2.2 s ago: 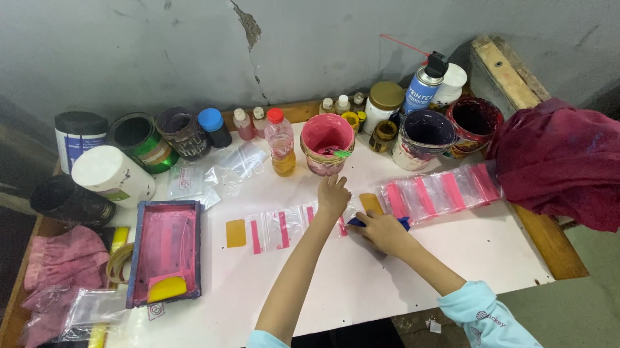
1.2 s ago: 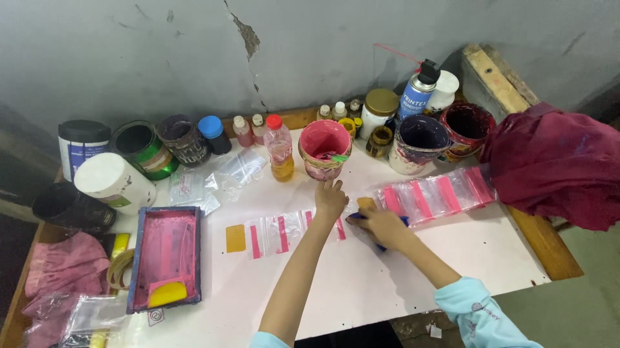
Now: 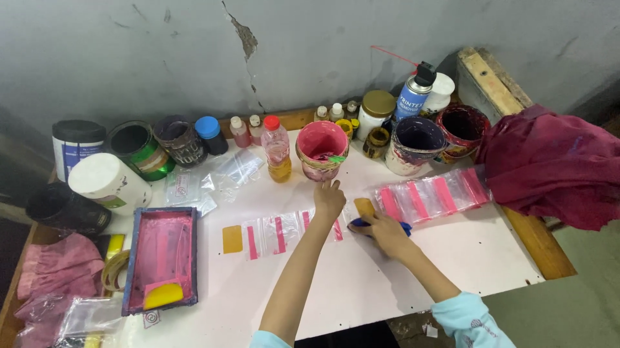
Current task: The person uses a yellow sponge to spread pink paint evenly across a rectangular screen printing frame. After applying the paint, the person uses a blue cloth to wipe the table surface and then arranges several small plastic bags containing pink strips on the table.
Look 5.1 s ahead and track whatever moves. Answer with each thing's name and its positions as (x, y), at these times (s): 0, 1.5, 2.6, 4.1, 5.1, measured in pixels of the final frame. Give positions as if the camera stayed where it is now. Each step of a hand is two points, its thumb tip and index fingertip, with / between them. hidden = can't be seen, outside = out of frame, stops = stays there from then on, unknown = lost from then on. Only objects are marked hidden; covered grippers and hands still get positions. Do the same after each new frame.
blue cloth: (379, 226) (342, 273) (382, 258) (375, 231) (340, 192)
left hand: (340, 194)/(338, 193) (274, 257)/(278, 242) (335, 270)/(329, 245) stops
right hand: (366, 233)/(351, 231) (326, 275)/(317, 254) (366, 254)/(360, 240) (361, 226)/(352, 214) (330, 208)/(320, 211)

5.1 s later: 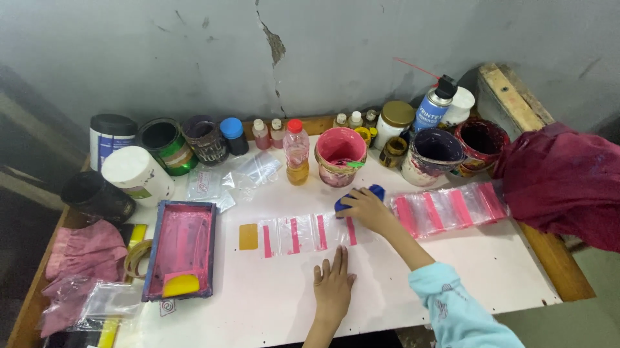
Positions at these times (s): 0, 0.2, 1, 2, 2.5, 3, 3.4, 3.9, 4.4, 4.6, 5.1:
blue cloth: (359, 198) (354, 194) (342, 197) (321, 194) (325, 203) (323, 196) (326, 194) (328, 194) (334, 195) stops
left hand: (351, 275)/(343, 250) (353, 276)/(343, 250) (348, 282)/(344, 251) (310, 286)/(310, 252) (315, 279)/(311, 251) stops
right hand: (349, 213)/(339, 216) (352, 213)/(338, 217) (338, 205)/(319, 209) (314, 214)/(308, 216) (321, 221)/(316, 230) (313, 220)/(312, 211) (318, 214)/(313, 218) (321, 210)/(313, 215) (329, 208)/(316, 214) (331, 209)/(317, 215) (336, 209)/(321, 214)

